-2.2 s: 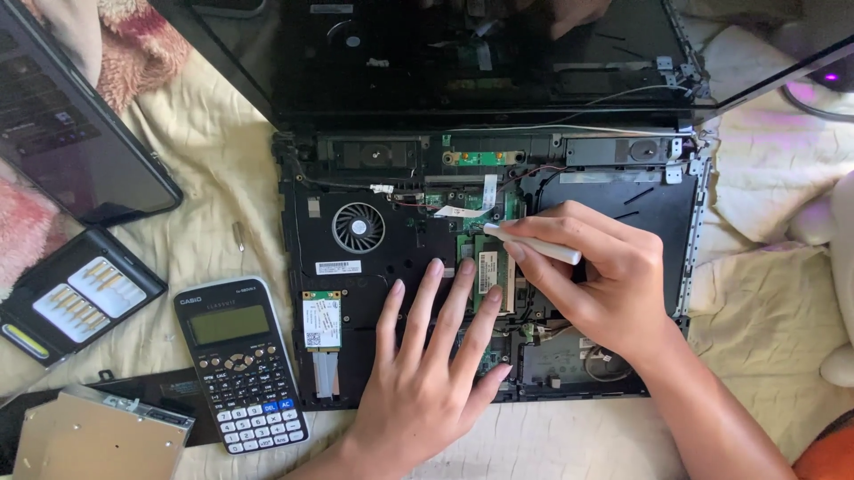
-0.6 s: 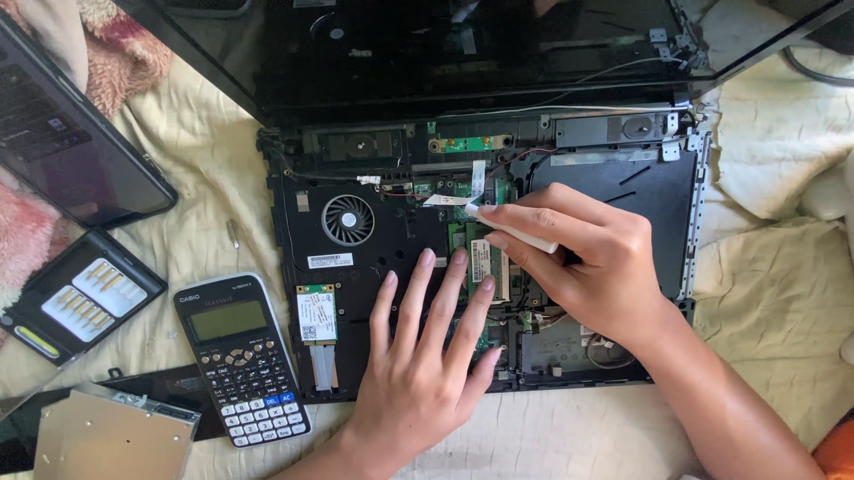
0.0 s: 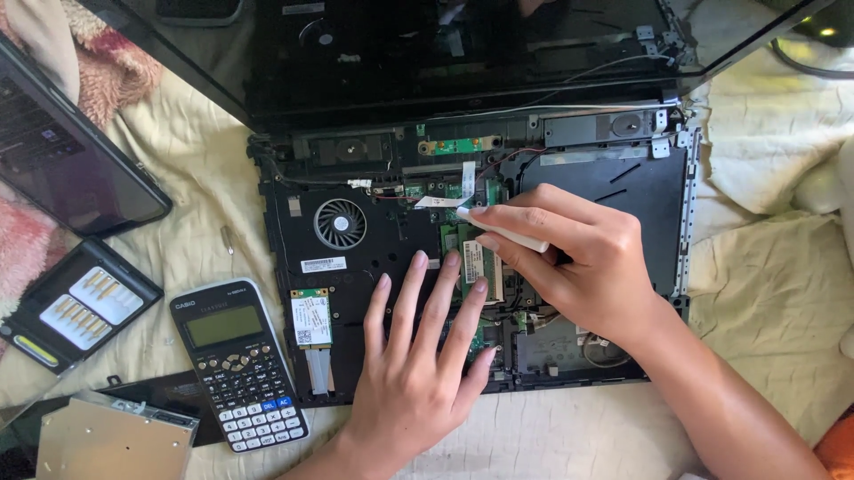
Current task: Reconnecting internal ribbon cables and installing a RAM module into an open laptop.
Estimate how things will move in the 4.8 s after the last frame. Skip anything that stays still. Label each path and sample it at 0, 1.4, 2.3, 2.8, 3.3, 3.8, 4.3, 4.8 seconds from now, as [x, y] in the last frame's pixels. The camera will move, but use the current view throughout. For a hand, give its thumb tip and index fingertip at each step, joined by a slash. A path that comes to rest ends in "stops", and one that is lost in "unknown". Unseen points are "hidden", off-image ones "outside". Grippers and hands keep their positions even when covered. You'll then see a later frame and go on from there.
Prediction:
white precision screwdriver: [504, 231] [508, 228] [511, 225] [512, 225] [510, 220] [520, 215] [544, 220] [524, 215]
white flat ribbon cable: [452, 201] [452, 201] [452, 201] [452, 201] [450, 200] [442, 173] [450, 200] [450, 200]
right hand: [486, 239]/[477, 215] [488, 231]/[481, 213] [490, 229]/[485, 211] [491, 227]/[485, 211] [492, 224]/[484, 202] [501, 225]/[503, 187] [522, 211]/[521, 201] [498, 214]/[496, 203]

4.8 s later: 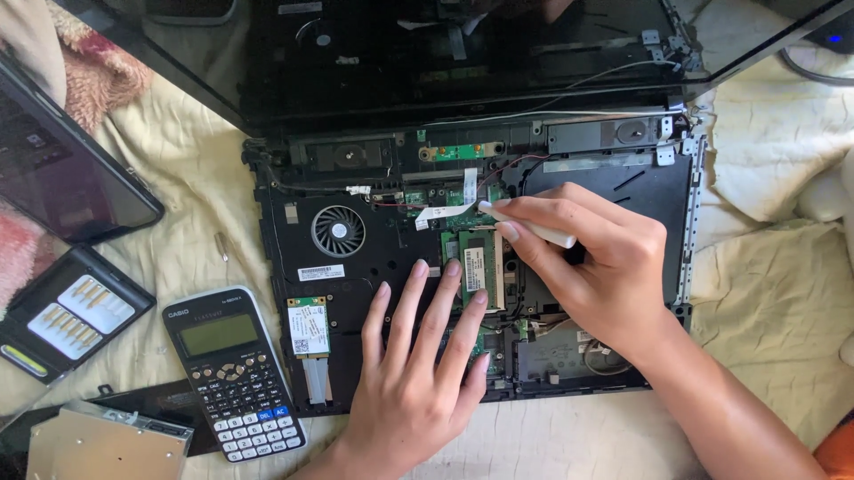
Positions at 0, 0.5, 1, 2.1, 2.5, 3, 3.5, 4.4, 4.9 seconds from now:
white precision screwdriver: [528, 225] [525, 227] [524, 233] [506, 244] [510, 242] [521, 234] [536, 225] [556, 214] [549, 208]
right hand: [502, 223]/[500, 212] [501, 229]/[495, 209] [500, 232]/[495, 218] [486, 252]/[476, 226] [490, 245]/[481, 223] [497, 234]/[491, 221] [510, 219]/[511, 215] [536, 199]/[538, 207] [531, 195]/[527, 194]

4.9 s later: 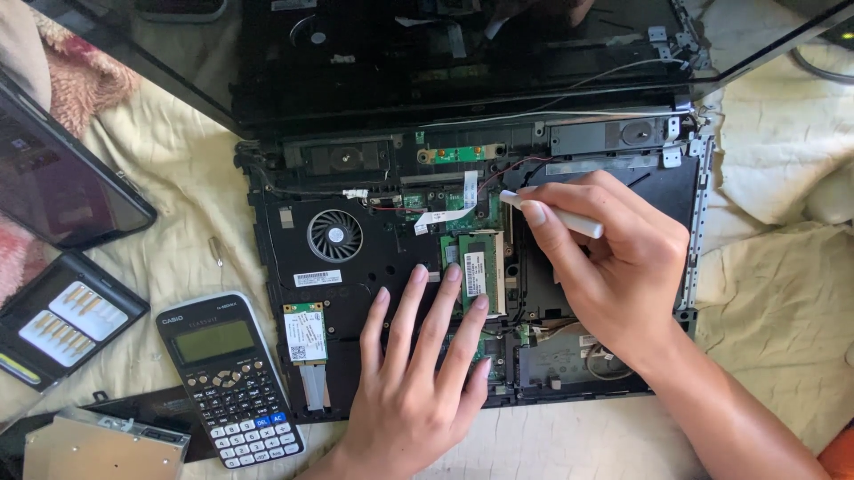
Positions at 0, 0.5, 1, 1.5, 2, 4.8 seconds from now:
white precision screwdriver: [552, 213] [553, 219] [552, 227] [560, 233] [556, 242] hidden
right hand: [534, 200]/[530, 199] [533, 204]/[536, 209] [529, 207]/[537, 216] [536, 216]/[547, 235] [530, 224]/[543, 237] unknown

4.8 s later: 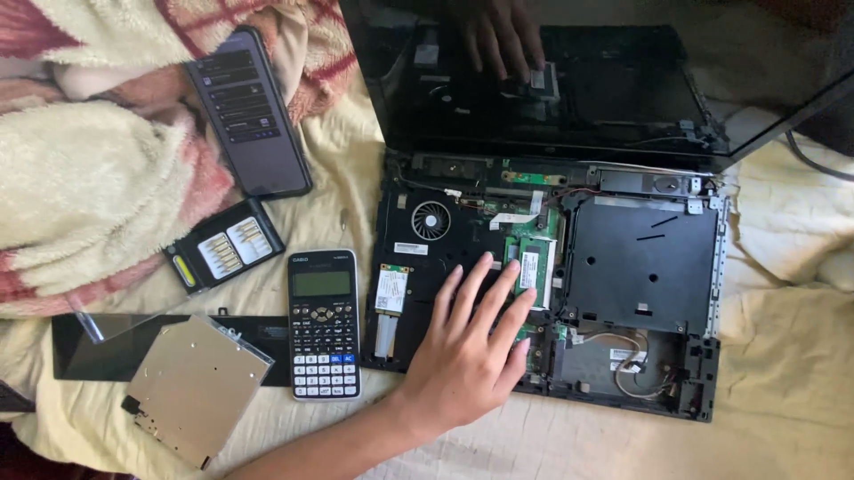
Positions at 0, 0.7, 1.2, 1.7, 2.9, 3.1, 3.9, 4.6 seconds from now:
white precision screwdriver: hidden hidden [596, 299] [606, 288] [591, 258] [591, 262] [568, 301] [598, 255]
left hand: [526, 340]/[531, 292] [521, 340]/[526, 293] [518, 347]/[522, 300] [517, 347]/[522, 299] [508, 338]/[506, 295] [507, 337]/[507, 295] [509, 334]/[508, 294] [512, 336]/[512, 300]

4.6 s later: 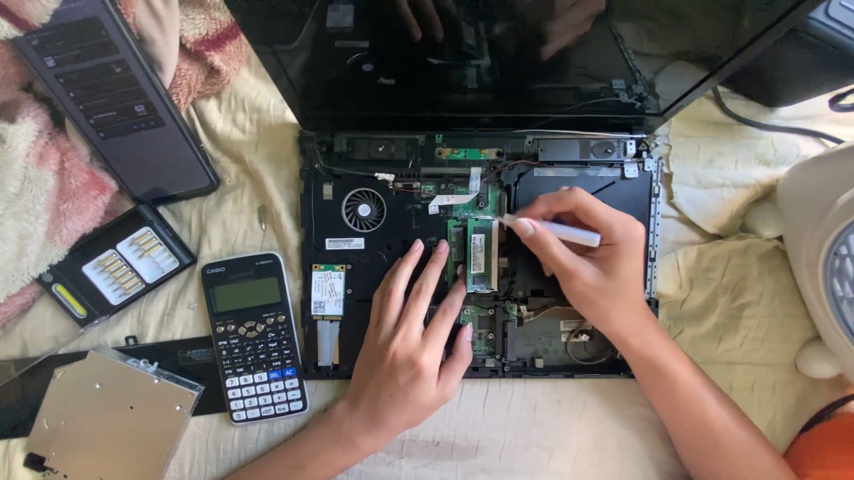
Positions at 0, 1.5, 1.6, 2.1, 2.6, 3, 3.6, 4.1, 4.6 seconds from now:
white precision screwdriver: [548, 229] [542, 225] [541, 225] [542, 229] [530, 231] [517, 237] [511, 238] [519, 281] [519, 283]
green RAM module with white label: [479, 253] [476, 249] [476, 249] [436, 235] [350, 205] [358, 197] stops
left hand: [468, 323]/[465, 285] [474, 258]/[454, 268] [473, 257]/[453, 266] [432, 242]/[414, 247] [355, 231]/[319, 213] [427, 236]/[380, 153] [446, 239]/[371, 141] stops
right hand: [517, 222]/[524, 226] [511, 219]/[516, 223] [512, 219]/[517, 223] [509, 224]/[514, 227] [497, 232]/[499, 223] [487, 239]/[483, 225] [486, 237]/[484, 220] [483, 280]/[483, 284] [483, 284]/[482, 287]

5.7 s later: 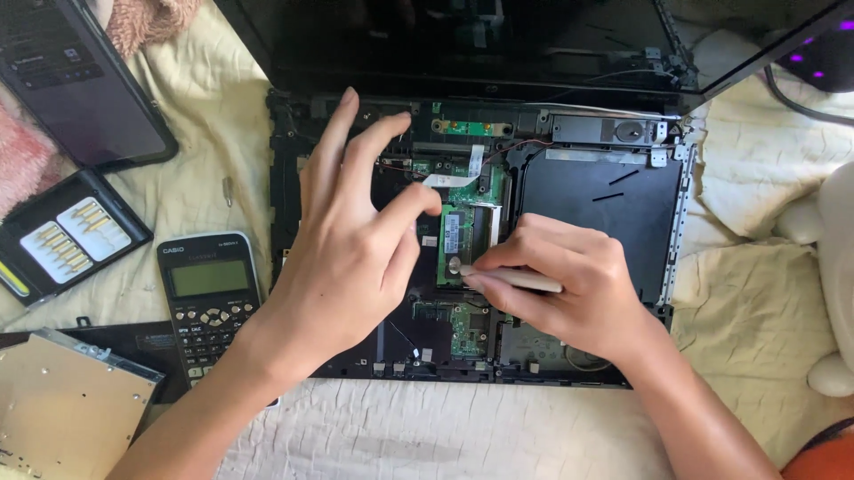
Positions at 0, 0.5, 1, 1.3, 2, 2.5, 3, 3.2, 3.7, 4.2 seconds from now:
white precision screwdriver: [512, 277] [495, 279] [435, 271] [426, 276] [568, 220] [560, 203] [558, 204] [558, 205] [554, 207] [550, 211]
green RAM module with oval sticker: [455, 244] [455, 244] [455, 244] [455, 244] [451, 244] [428, 249] [253, 187] [291, 172] [328, 187] [353, 218]
left hand: [404, 209]/[420, 213] [392, 209]/[421, 207] [371, 200]/[419, 185] [393, 211]/[416, 207] [460, 238]/[423, 213] [429, 230]/[403, 226] [213, 141]/[167, 96] [261, 182]/[249, 81] [319, 196]/[320, 105] [348, 263]/[335, 208]
right hand: [470, 279]/[483, 271] [456, 286]/[467, 268] [405, 294]/[445, 298] [418, 295]/[423, 308] [532, 201]/[551, 218] [536, 186]/[549, 206] [531, 188]/[544, 205] [533, 190]/[544, 206] [527, 196]/[540, 210] [541, 192]/[537, 213]

